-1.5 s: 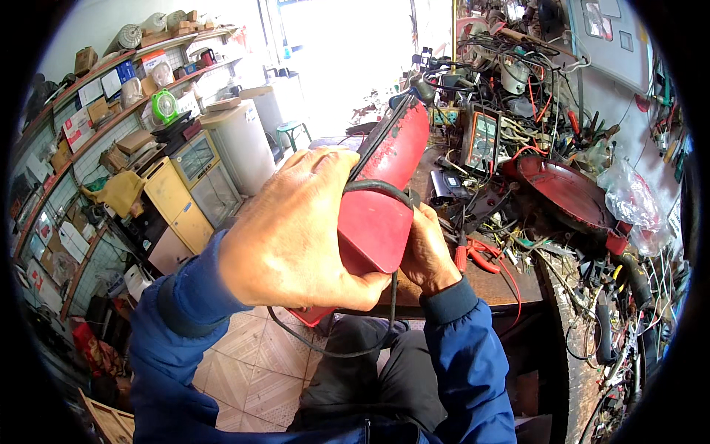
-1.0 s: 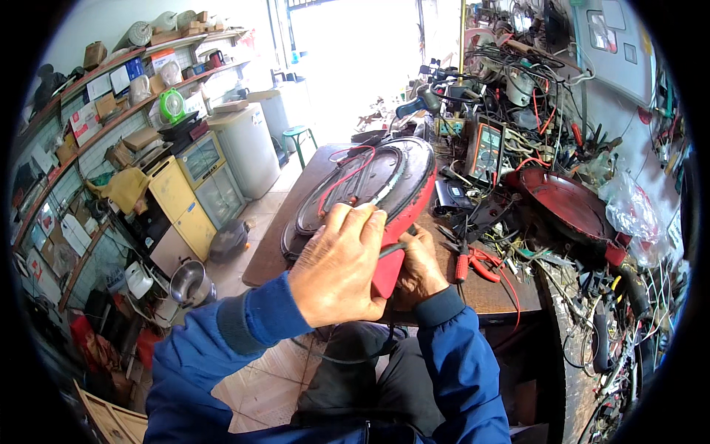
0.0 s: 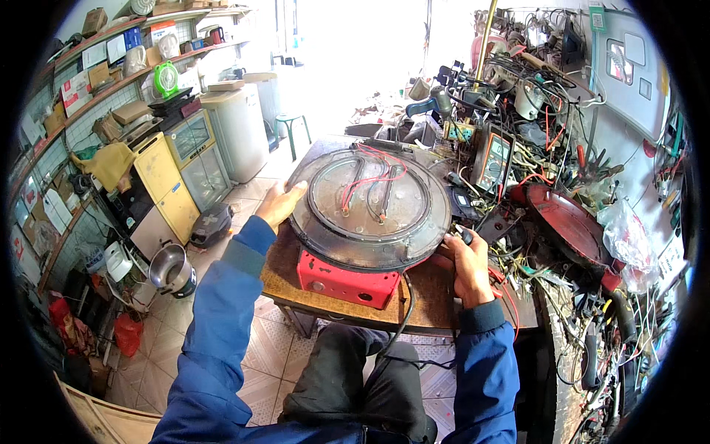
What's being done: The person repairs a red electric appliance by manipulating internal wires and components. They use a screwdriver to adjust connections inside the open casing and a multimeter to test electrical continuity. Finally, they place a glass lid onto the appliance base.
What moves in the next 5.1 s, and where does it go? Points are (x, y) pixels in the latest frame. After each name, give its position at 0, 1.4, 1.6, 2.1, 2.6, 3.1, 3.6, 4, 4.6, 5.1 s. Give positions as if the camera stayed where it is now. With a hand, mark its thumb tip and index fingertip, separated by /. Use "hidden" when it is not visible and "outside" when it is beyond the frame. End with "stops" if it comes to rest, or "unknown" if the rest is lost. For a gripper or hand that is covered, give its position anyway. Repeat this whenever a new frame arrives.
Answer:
black power plug with cord: (464, 234) (454, 228) (453, 226) (454, 227) (455, 227) (461, 229) (450, 253) (445, 258) stops
red-handled needle-nose pliers: (483, 272) (483, 272) (483, 272) (483, 272) (483, 272) (483, 272) (483, 272) (483, 272) (482, 273) (481, 253)
left hand: (302, 183)/(297, 182) (280, 242)/(274, 261) (279, 241)/(272, 259) (269, 243)/(268, 241) (277, 245)/(274, 243) (279, 244)/(276, 243) (276, 249)/(274, 248) stops
right hand: (448, 235)/(447, 227) (460, 237)/(457, 230) (460, 233)/(455, 223) (454, 232)/(449, 224) (454, 231)/(450, 228) (457, 233)/(462, 231) (449, 252)/(464, 252) (500, 248)/(503, 249) (488, 288)/(492, 280) (496, 241)/(507, 251)

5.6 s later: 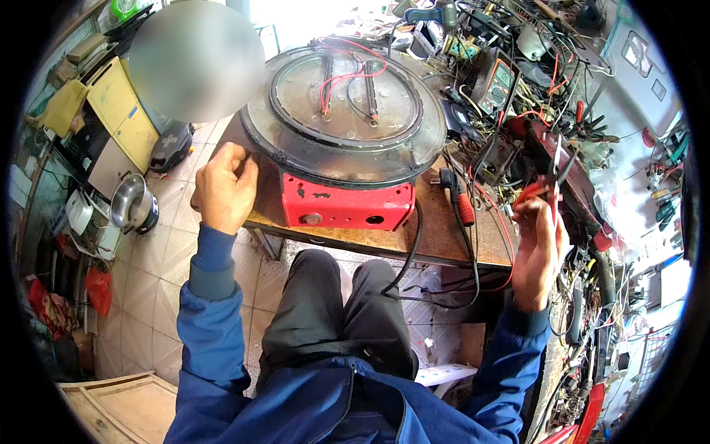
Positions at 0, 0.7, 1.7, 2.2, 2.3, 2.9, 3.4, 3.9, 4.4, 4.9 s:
red-handled needle-nose pliers: (552, 189) (402, 285) (391, 263) (390, 263) (391, 263) (394, 264) (395, 265) (395, 275) (504, 227) (501, 210)
left hand: (250, 159)/(245, 158) (255, 161)/(248, 159) (252, 160)/(247, 159) (251, 160)/(247, 159) (250, 160)/(246, 159) (254, 162)/(248, 160) (249, 161)/(245, 160) (253, 163)/(246, 159) (249, 168)/(245, 166) (253, 168)/(242, 173)
right hand: (546, 207)/(533, 198) (398, 312)/(406, 290) (391, 296)/(405, 283) (388, 293)/(400, 284) (388, 293)/(400, 283) (389, 288)/(403, 284) (396, 287)/(399, 281) (397, 298)/(400, 285) (500, 238)/(504, 235) (498, 220)/(507, 216)

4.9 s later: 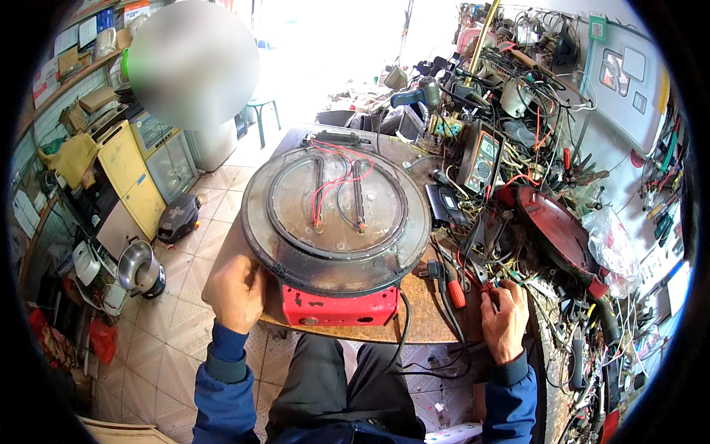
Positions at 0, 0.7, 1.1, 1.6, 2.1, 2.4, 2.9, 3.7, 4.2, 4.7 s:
black power plug with cord: (434, 270) (437, 268) (442, 268) (487, 106) (448, 143) (450, 144) (445, 136) (445, 135) hidden hidden
right hand: (486, 297)/(495, 291) (438, 277)/(449, 272) (442, 278)/(452, 268) (486, 105)/(492, 106) (439, 147)/(450, 147) (442, 148)/(453, 149) (441, 142)/(453, 141) (442, 141)/(451, 141) (444, 136)/(456, 139) outside

